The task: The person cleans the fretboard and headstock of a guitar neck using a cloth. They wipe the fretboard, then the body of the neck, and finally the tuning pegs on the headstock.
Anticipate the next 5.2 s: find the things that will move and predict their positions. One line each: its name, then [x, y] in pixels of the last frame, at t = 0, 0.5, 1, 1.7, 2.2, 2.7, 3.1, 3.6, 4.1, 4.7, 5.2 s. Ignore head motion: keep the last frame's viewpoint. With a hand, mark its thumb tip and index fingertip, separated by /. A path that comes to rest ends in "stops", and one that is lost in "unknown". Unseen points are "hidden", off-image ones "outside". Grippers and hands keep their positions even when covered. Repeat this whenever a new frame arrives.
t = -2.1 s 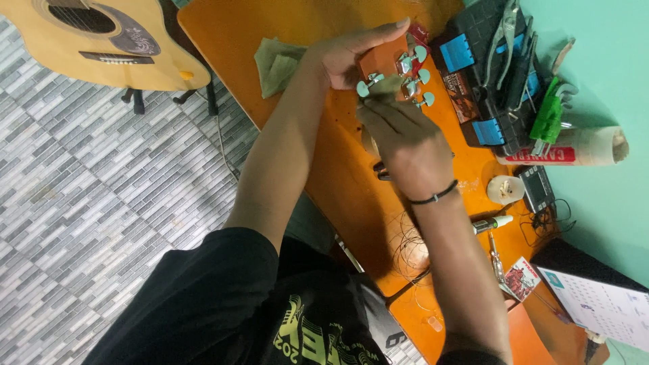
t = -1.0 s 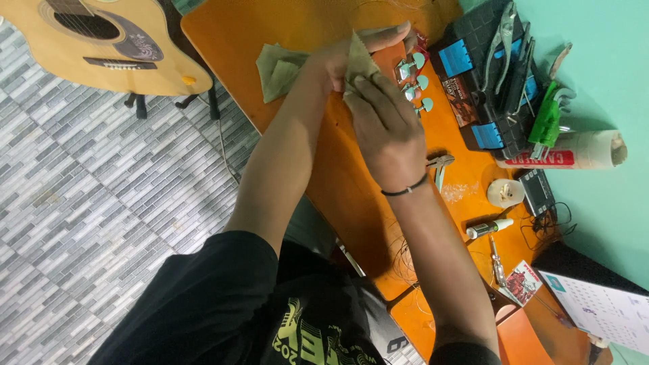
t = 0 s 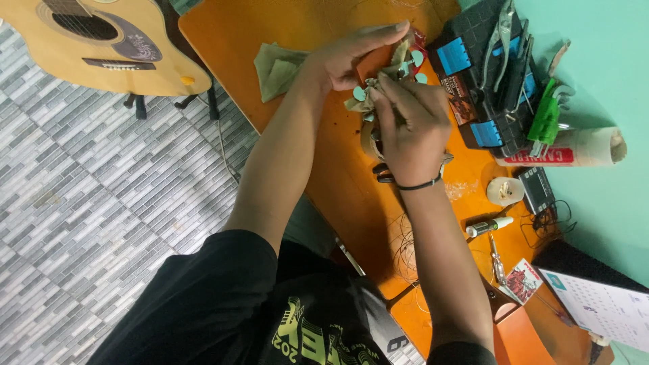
crumpled olive cloth: [377, 86] [390, 125] [401, 116] [409, 116] [394, 70] [371, 79] [399, 96] [394, 118] [387, 105] [385, 63] [399, 108]
left hand: [406, 32]/[405, 54] [404, 31]/[402, 48] [405, 33]/[400, 49] [403, 33]/[402, 51] [399, 31]/[419, 46] [404, 28]/[408, 48] stops
right hand: [375, 93]/[385, 78] [395, 145]/[398, 132] [390, 134]/[394, 123] [415, 129]/[418, 122] [401, 72]/[401, 61] [378, 95]/[376, 82] [405, 115]/[396, 120] [395, 135]/[395, 124] [386, 125]/[387, 118] [387, 67]/[385, 72] [409, 109]/[404, 104]

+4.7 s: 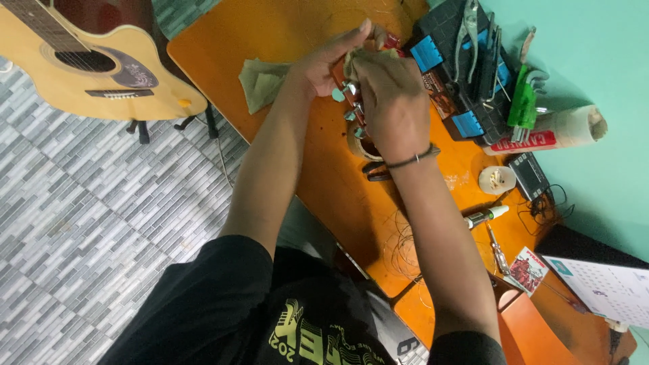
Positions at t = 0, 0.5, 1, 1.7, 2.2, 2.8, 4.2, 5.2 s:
orange-brown travel guitar: [406, 191] [412, 189] [413, 189] [414, 192] [421, 192] [422, 192] [416, 191] [452, 243]
crumpled olive cloth: [355, 63] [376, 104] [376, 82] [356, 89] [385, 55] [400, 77] [410, 124] [398, 164]
left hand: [366, 30]/[377, 50] [367, 28]/[376, 50] [368, 28]/[378, 50] [368, 30]/[386, 33] [368, 28]/[387, 41] [364, 35]/[368, 45] [368, 36]/[390, 32] [307, 87]/[342, 58]
right hand: [358, 66]/[356, 72] [384, 105]/[379, 100] [376, 108]/[371, 108] [355, 112]/[348, 117] [398, 80]/[394, 90] [399, 106]/[399, 105] [389, 135]/[407, 127] [397, 178]/[396, 180]

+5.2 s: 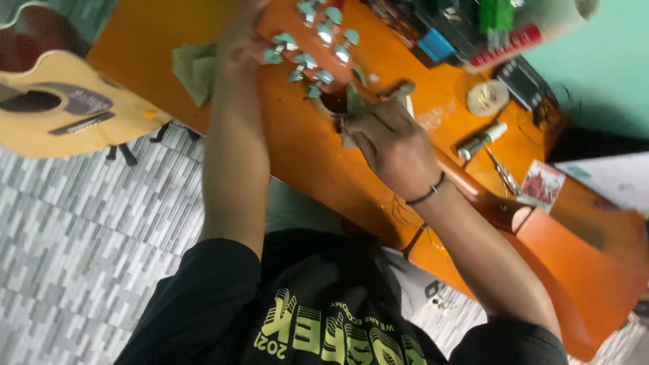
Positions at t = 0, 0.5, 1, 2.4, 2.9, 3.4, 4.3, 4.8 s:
orange-brown travel guitar: [452, 174] [432, 170] [446, 167] stops
crumpled olive cloth: [353, 109] [347, 153] stops
flat olive cloth: [195, 71] [195, 71] [195, 71] [198, 38] [322, 133] [505, 292] [564, 297] [550, 285]
left hand: [241, 56]/[267, 9] outside [317, 125]/[302, 118] [202, 52]/[178, 37] [354, 162]/[342, 148] [582, 358]/[582, 349] [636, 331]/[618, 318] outside/[612, 297]
right hand: [351, 127]/[351, 129] [398, 266]/[393, 247] [584, 267]/[602, 273] [422, 302]/[414, 284] [463, 318]/[464, 309] [538, 329]/[545, 313] [614, 324]/[612, 332] [583, 301]/[601, 301]

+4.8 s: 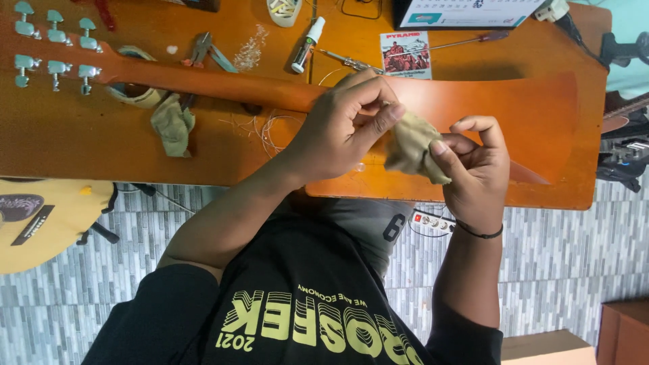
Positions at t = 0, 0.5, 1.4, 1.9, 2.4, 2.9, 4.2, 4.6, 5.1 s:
orange-brown travel guitar: [299, 97] [299, 97] [299, 97] [293, 99] [310, 100] [306, 97] [318, 73] [317, 73] [327, 30]
flat olive cloth: [416, 147] [391, 143] [148, 133] [22, 127] stops
left hand: [400, 108]/[390, 121] [355, 102]/[361, 114] unknown
right hand: [439, 144]/[459, 133] [427, 135]/[438, 126] [382, 170]/[377, 157] [411, 122]/[429, 102] [399, 137]/[420, 71] [400, 136]/[416, 78] [412, 159]/[463, 84] [387, 113]/[367, 52] [401, 102]/[369, 54]

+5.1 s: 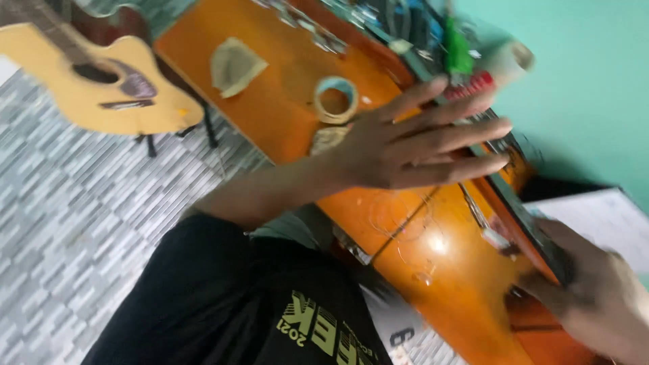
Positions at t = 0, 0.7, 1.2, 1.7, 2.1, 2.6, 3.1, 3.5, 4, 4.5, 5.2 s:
orange-brown travel guitar: [487, 182] [492, 160] [457, 192] [436, 186] [431, 193] [428, 198] [436, 207] [452, 219] stops
roll of masking tape: [336, 99] [331, 96] [317, 78] [302, 66] [301, 72] [294, 66] stops
left hand: [478, 151]/[499, 154] [351, 114]/[320, 57] [337, 95]/[295, 35] [321, 98]/[284, 36] [316, 106]/[291, 38] [308, 106]/[297, 35] [310, 104]/[299, 34] [308, 131]/[297, 124] [366, 235]/[383, 202] [386, 292]/[408, 248] [434, 302]/[442, 270]
right hand: [523, 277]/[518, 228] [516, 254]/[531, 224] [484, 248]/[500, 219] [455, 236]/[476, 223] [451, 240]/[466, 214] [446, 237]/[461, 212] [446, 240]/[468, 212] [510, 288]/[518, 290] [420, 281]/[445, 275] [476, 285]/[507, 281] [473, 279]/[491, 238]

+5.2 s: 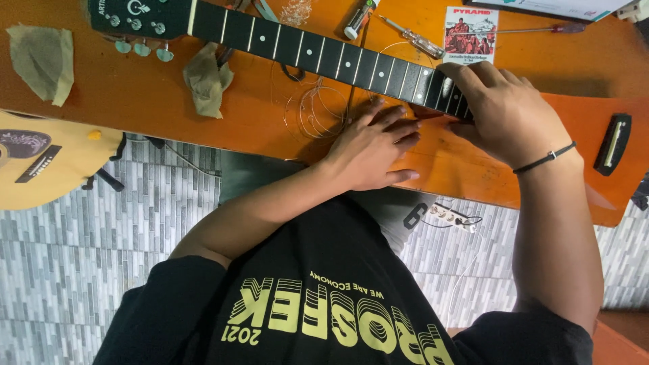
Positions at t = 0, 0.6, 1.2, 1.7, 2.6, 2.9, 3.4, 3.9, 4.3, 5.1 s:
small glue bottle with white cap: [360, 17] [360, 17] [360, 17] [360, 17] [360, 17] [360, 17] [360, 17] [354, 8] outside outside
small clear plastic piece: [399, 152] [399, 152] [400, 152] [400, 152] [442, 88] outside hidden hidden hidden hidden
left hand: [417, 176]/[416, 136] [385, 170]/[390, 119] [381, 188]/[396, 162] [316, 165]/[309, 160] [250, 154]/[231, 151] [230, 126]/[218, 137] [224, 119]/[211, 128] [235, 123]/[220, 130] [229, 117]/[217, 130] [224, 115]/[216, 129]
right hand: [449, 127]/[447, 68] [450, 130]/[449, 73] [434, 147]/[449, 139] [387, 154]/[398, 136] [426, 92]/[448, 89] outside outside [380, 4]/outside outside outside

